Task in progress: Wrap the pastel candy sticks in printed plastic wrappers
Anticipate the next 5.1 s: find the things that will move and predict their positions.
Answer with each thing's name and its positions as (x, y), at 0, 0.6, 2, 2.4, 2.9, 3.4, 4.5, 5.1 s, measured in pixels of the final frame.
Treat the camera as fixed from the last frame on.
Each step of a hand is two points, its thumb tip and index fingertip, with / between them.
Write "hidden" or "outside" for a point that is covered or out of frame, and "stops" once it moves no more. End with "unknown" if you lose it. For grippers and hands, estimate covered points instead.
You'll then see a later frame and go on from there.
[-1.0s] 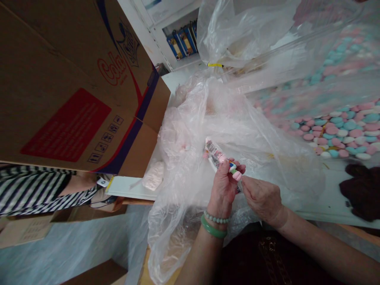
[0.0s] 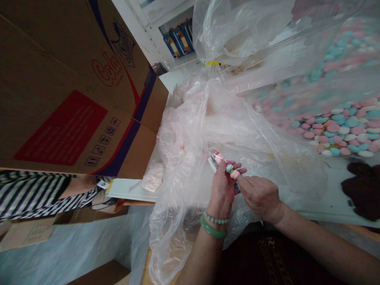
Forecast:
pink marshmallow candy stick: (230, 169) (226, 165) (236, 165) (236, 164) (236, 164) (237, 165) (230, 159) (228, 166)
printed clear candy wrapper: (217, 156) (218, 152) (235, 149) (235, 148) (235, 149) (237, 150) (220, 142) (213, 156)
left hand: (223, 159)/(233, 164) (232, 164)/(232, 161) (241, 169)/(242, 170) (242, 168)/(242, 169) (241, 168)/(242, 168) (243, 171)/(244, 169) (233, 164)/(231, 154) (220, 156)/(224, 158)
right hand: (241, 182)/(239, 181) (241, 180)/(239, 181) (242, 169)/(243, 173) (241, 169)/(245, 174) (241, 168)/(244, 173) (242, 168)/(245, 173) (239, 177)/(242, 187) (236, 178)/(238, 186)

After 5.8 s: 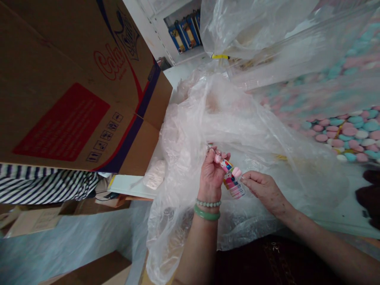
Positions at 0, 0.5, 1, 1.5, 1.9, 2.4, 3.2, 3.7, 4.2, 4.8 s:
printed clear candy wrapper: (214, 153) (218, 156) (218, 158) (215, 155) (219, 152) (216, 156) (221, 148) (217, 157) (217, 153) (229, 158)
left hand: (214, 148)/(215, 149) (218, 151)/(221, 150) (219, 151)/(222, 158) (223, 155)/(223, 156) (226, 153)/(231, 157) (224, 154)/(223, 156) (225, 153)/(237, 157) (220, 152)/(223, 155) (215, 152)/(216, 155) (239, 163)/(241, 168)
right hand: (242, 179)/(243, 186) (244, 183)/(243, 187) (240, 183)/(240, 190) (238, 180)/(240, 184) (240, 176)/(242, 179) (244, 177)/(246, 179) (245, 173)/(246, 176) (242, 181)/(245, 188) (245, 180)/(247, 183) (248, 175)/(247, 180)

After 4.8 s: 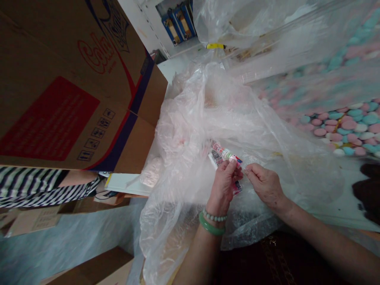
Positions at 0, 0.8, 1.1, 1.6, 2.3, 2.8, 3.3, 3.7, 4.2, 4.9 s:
pink marshmallow candy stick: (232, 161) (228, 165) (222, 164) (223, 169) (241, 157) (237, 157) (242, 159) (258, 162) (252, 160) (273, 203)
printed clear candy wrapper: (225, 155) (224, 163) (219, 161) (219, 166) (242, 154) (237, 156) (242, 157) (259, 160) (252, 158) (275, 203)
gold twist tie: hidden hidden hidden hidden hidden hidden (335, 176) (250, 172) (241, 171) (251, 202)
left hand: (236, 160)/(237, 165) (246, 174)/(243, 181) (236, 167)/(242, 168) unknown
right hand: (245, 171)/(244, 177) (248, 173)/(240, 172) (244, 178)/(237, 177) (239, 177)/(239, 182) (238, 166)/(239, 160) (349, 199)/(342, 204) (347, 184)/(342, 187) (263, 180)/(252, 177) (252, 178)/(244, 176) unknown

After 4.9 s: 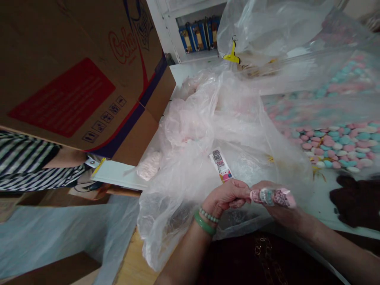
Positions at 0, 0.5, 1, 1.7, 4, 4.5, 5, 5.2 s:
pink marshmallow candy stick: (268, 196) (264, 180) (260, 166) (237, 199) hidden hidden hidden hidden
printed clear candy wrapper: (271, 196) (266, 179) (261, 164) (236, 203) hidden hidden hidden hidden
gold twist tie: (249, 196) (249, 188) (248, 181) (240, 181) hidden hidden hidden hidden
large translucent plastic bag: (213, 153) (213, 153) (213, 153) (213, 153) (217, 160) stops
left hand: (254, 196)/(248, 201) (248, 178)/(251, 177) (244, 180)/(251, 193) (246, 204)/(247, 201) (239, 197)/(249, 188) (221, 196)/(225, 183) (221, 178)/(223, 180) (227, 178)/(227, 184)

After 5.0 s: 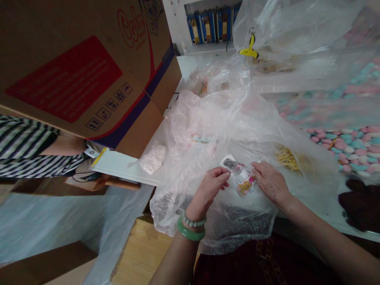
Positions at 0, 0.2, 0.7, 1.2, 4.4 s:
printed clear candy wrapper: (242, 172) (245, 165) (249, 165) (250, 163) (220, 171)
left hand: (230, 174)/(232, 177) (237, 175)/(236, 181) (245, 161)/(242, 164) (242, 158)/(239, 164) (219, 168)/(218, 166)
right hand: (255, 169)/(251, 171) (255, 165)/(256, 169) (248, 169)/(251, 174) (245, 166)/(247, 170) (222, 168)/(224, 172)

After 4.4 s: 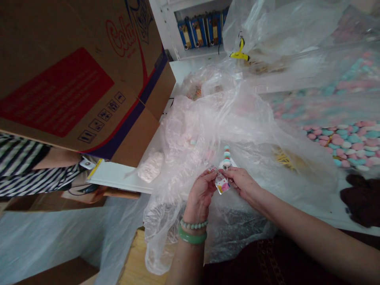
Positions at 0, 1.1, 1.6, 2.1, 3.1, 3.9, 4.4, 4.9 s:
printed clear candy wrapper: (218, 179) (212, 147) (213, 146) (213, 144) (225, 170) (228, 182) hidden hidden
blue and white candy stick: (227, 157) (225, 138) (233, 135) (229, 148) (236, 165) (234, 178) hidden hidden
large translucent plastic bag: (218, 158) (218, 158) (219, 149) (220, 144) (217, 159) stops
left hand: (219, 173)/(217, 171) (209, 142)/(209, 138) unknown
right hand: (221, 172)/(224, 176) (239, 139)/(236, 142) (240, 137)/(237, 140) (240, 155)/(240, 160) (254, 179)/(248, 183) (248, 188)/(247, 192) unknown

